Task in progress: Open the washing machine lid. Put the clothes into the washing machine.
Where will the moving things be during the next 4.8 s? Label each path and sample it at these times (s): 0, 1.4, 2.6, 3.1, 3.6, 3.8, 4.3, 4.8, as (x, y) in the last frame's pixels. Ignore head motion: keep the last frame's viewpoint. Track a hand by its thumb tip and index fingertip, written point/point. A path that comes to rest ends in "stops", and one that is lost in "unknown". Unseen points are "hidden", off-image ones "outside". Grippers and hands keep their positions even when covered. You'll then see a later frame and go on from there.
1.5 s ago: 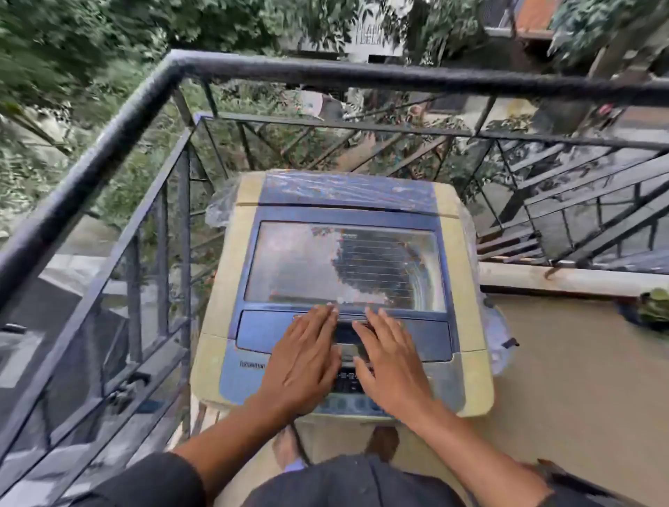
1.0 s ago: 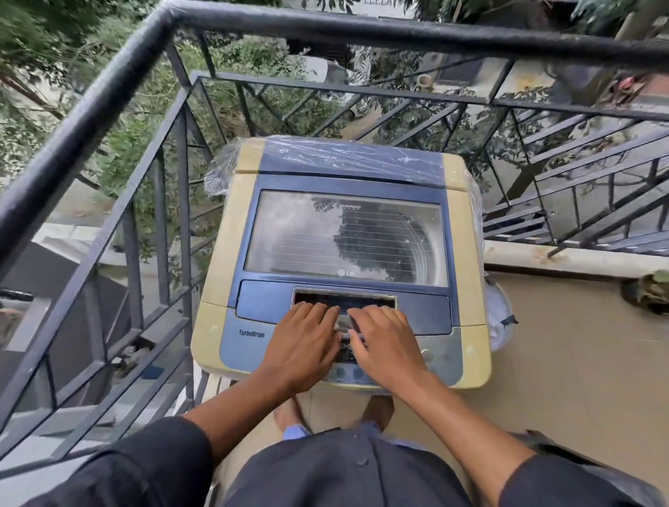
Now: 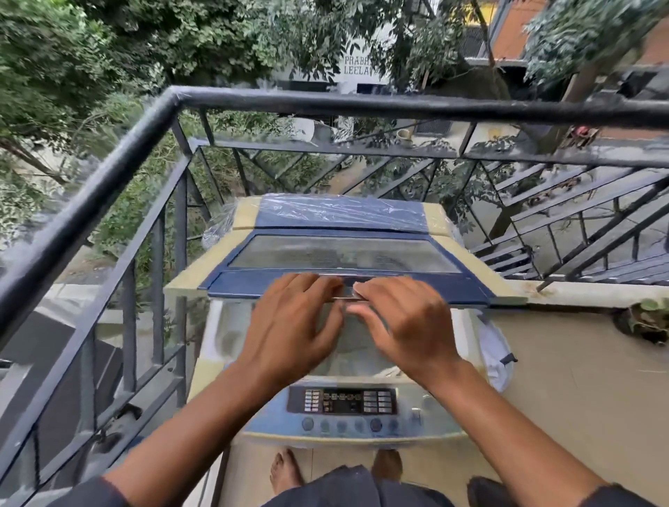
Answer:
washing machine lid with window: (343, 261) (345, 181) (329, 183) stops
left hand: (340, 304)/(338, 287) (342, 180)/(335, 108) (359, 249)/(357, 185) (388, 314)/(392, 286) (491, 297)/(498, 283) (529, 289)/(533, 279) (506, 333)/(499, 333) (475, 348)/(476, 347)
right hand: (354, 300)/(362, 287) (358, 170)/(377, 114) (388, 241)/(408, 190) (417, 322)/(425, 303) (512, 324)/(508, 312) (534, 320)/(528, 308) (482, 353)/(480, 354) (461, 364)/(464, 365)

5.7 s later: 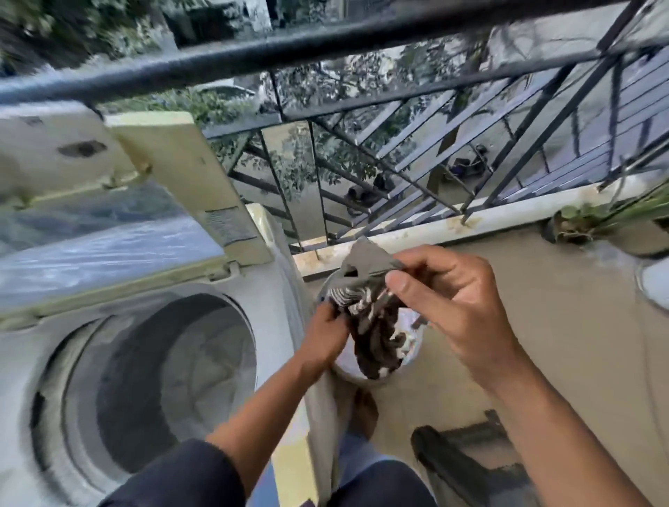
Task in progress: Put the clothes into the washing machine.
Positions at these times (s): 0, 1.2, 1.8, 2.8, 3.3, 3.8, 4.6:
olive T-shirt with white lettering: (371, 308) (177, 310) (220, 380) stops
white cloth: (386, 325) (386, 325) (386, 325) (386, 325) (386, 325) (373, 319) (392, 314)
left hand: (352, 309)/(362, 300) outside (115, 428)/(120, 412) (342, 329)/(355, 321) (393, 327)/(396, 320) (380, 322)/(377, 314) (356, 291)/(364, 288)
right hand: (391, 278)/(384, 274) (129, 332)/(110, 282) (183, 396)/(163, 382) (397, 339)/(388, 327) (395, 353)/(387, 341) (389, 334)/(395, 345) (456, 228)/(446, 240)

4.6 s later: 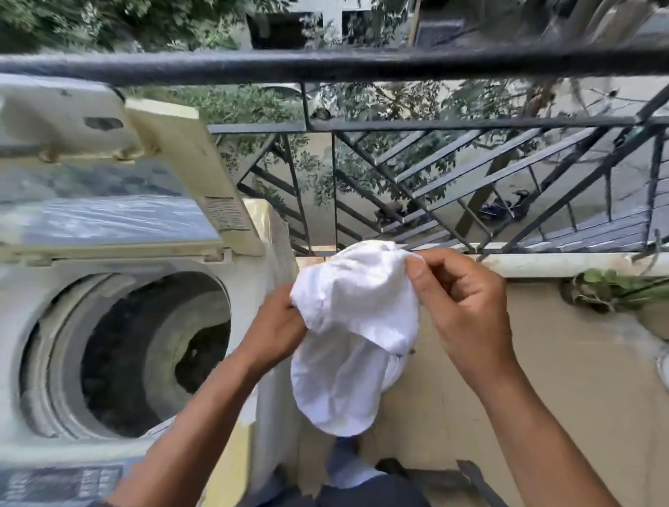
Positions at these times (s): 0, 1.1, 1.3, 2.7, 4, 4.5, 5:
white cloth: (350, 329) (86, 309) (31, 305) (193, 390) stops
white cloth: hidden hidden hidden (343, 316) (358, 321) (348, 313) (139, 341)

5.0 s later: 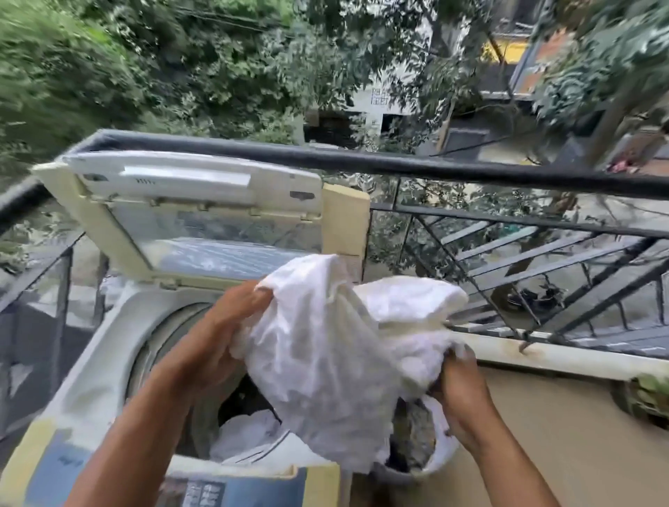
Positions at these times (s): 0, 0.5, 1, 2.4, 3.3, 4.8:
white cloth: (340, 350) (143, 345) (162, 394) hidden hidden (202, 453)
white cloth: hidden hidden hidden (405, 376) (397, 394) (297, 341)
left hand: (281, 292)/(288, 305) (41, 326)/(54, 320) (139, 358)/(147, 347) (413, 414)/(417, 417) (410, 427)/(410, 401) (146, 292)/(165, 288)
right hand: (426, 337)/(408, 341) (293, 300)/(280, 295) (225, 392)/(219, 362) (435, 435)/(424, 430) (396, 419)/(414, 427) (362, 350)/(354, 322)

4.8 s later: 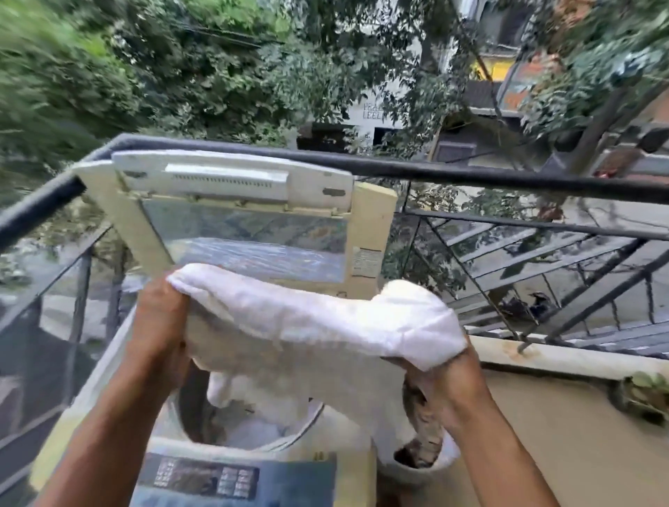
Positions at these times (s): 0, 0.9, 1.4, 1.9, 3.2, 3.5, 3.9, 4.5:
white cloth: (319, 335) (263, 383) stops
black garment: (438, 408) (438, 408) (438, 408) (438, 408) (427, 397) (485, 419) (467, 397) (448, 394)
left hand: (195, 278)/(213, 275) (199, 363)/(209, 342) (317, 367)/(330, 358) (430, 389)/(427, 377) (398, 393)/(422, 405) (440, 386)/(439, 397) (453, 389)/(474, 378) (424, 395)/(433, 373)
right hand: (403, 327)/(392, 304) (283, 363)/(280, 340) (385, 393)/(380, 379) (449, 412)/(443, 398) (462, 405)/(477, 413) (528, 362)/(507, 349) (498, 385)/(497, 390) (459, 369)/(446, 355)

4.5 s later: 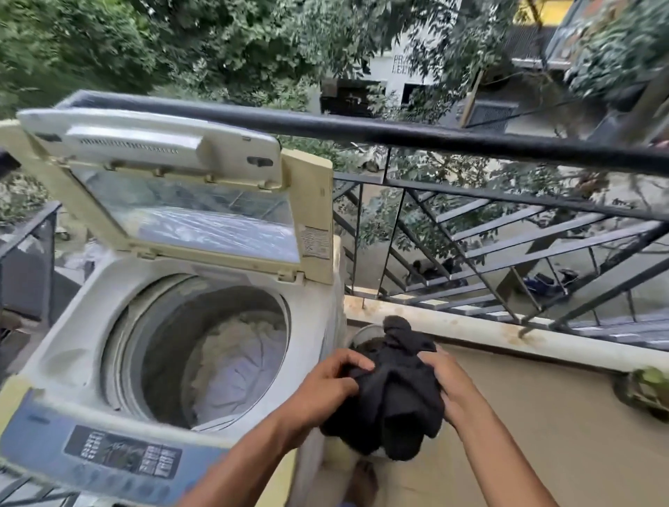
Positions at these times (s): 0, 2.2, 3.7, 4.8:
black garment: (389, 392) (362, 297) (232, 375) (232, 375)
left hand: (353, 394)/(370, 370) (322, 263)/(340, 276) (132, 379)/(151, 367) (394, 401)/(401, 399)
right hand: (413, 363)/(402, 347) (426, 343)/(416, 317) (229, 370)/(221, 370) (412, 395)/(405, 391)

